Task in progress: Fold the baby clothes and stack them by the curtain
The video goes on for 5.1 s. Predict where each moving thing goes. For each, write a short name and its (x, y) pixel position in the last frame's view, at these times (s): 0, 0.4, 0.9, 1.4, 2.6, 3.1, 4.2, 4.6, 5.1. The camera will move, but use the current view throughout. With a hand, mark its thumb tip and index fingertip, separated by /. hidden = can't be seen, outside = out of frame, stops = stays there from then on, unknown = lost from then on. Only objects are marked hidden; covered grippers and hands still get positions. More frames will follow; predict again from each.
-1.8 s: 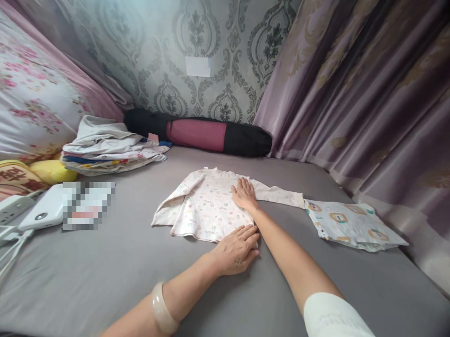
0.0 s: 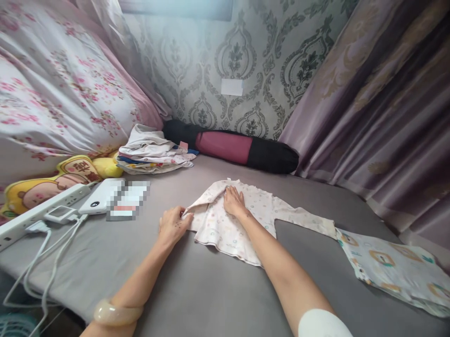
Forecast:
left hand: (190, 214)/(187, 215) (190, 216)/(188, 217) (175, 196)/(178, 194) (182, 187)/(179, 186) (178, 179)/(180, 170) (205, 205)/(203, 208) (212, 230)/(202, 230) (210, 234)/(198, 238) (208, 238)/(193, 241)

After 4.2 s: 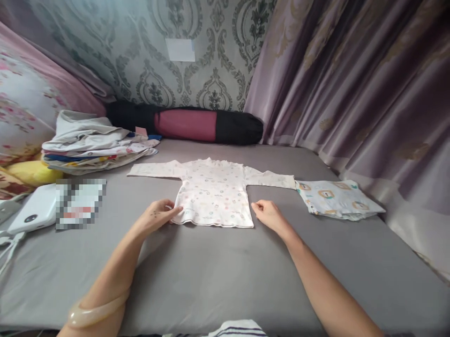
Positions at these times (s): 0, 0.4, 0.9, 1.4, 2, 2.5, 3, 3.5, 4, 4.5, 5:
left hand: (186, 208)/(177, 211) (184, 212)/(174, 219) (182, 216)/(168, 223) (189, 184)/(184, 180) (182, 187)/(186, 185) (222, 203)/(217, 191) (222, 200)/(218, 191) unknown
right hand: (253, 203)/(255, 212) (244, 219)/(260, 222) (249, 224)/(264, 224) (231, 195)/(229, 192) (232, 193)/(240, 182) (219, 180)/(222, 172) (227, 164)/(225, 163) (228, 163)/(227, 160) (202, 169)/(202, 164) (201, 169)/(203, 163) (234, 177)/(238, 169)

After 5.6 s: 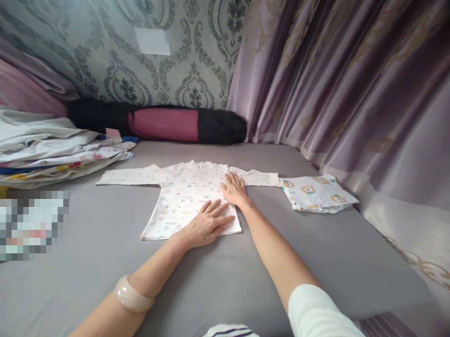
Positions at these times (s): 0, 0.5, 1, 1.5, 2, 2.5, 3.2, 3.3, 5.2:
left hand: (226, 225)/(235, 219) (222, 222)/(229, 222) (220, 218)/(226, 217) (220, 218)/(226, 217) (220, 218)/(226, 217) (220, 211)/(226, 212) (230, 180)/(229, 173) (231, 180)/(229, 172) (183, 190)/(183, 183)
right hand: (222, 183)/(226, 174) (237, 176)/(234, 170) (265, 177)/(268, 173) (265, 179)/(266, 178) (265, 179)/(267, 178) (264, 178)/(262, 177) (265, 164)/(260, 164) (267, 164)/(262, 164) (203, 162)/(205, 163)

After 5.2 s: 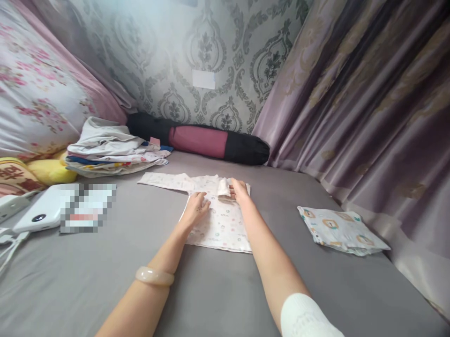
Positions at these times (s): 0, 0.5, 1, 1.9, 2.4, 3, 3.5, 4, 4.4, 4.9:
left hand: (208, 202)/(208, 195) (207, 201)/(207, 193) (212, 207)/(211, 198) (214, 209)/(213, 199) (211, 206)/(209, 197) (210, 206)/(209, 198) (206, 203)/(206, 200) (200, 200)/(204, 200) (192, 195)/(197, 191) unknown
right hand: (229, 179)/(230, 180) (214, 188)/(211, 187) (224, 194)/(233, 187) (234, 186)/(241, 182) (235, 187)/(242, 182) (223, 185)/(229, 180) (221, 187)/(225, 179) (206, 185)/(212, 179) (205, 185)/(209, 179) (193, 187)/(198, 179)

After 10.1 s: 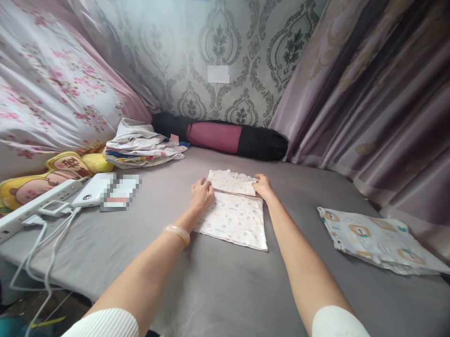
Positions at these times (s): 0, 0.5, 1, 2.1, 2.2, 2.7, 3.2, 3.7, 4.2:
left hand: (213, 188)/(216, 186) (221, 191)/(222, 181) (221, 190)/(223, 183) (227, 186)/(228, 180) (228, 185)/(228, 181) (229, 184)/(225, 175) stops
right hand: (253, 185)/(252, 176) (224, 186)/(223, 179) (225, 187)/(223, 180) (236, 183)/(234, 180) (237, 183)/(235, 179) (238, 184)/(244, 175) (239, 185)/(249, 178) (238, 184)/(243, 175) (238, 184)/(240, 177)

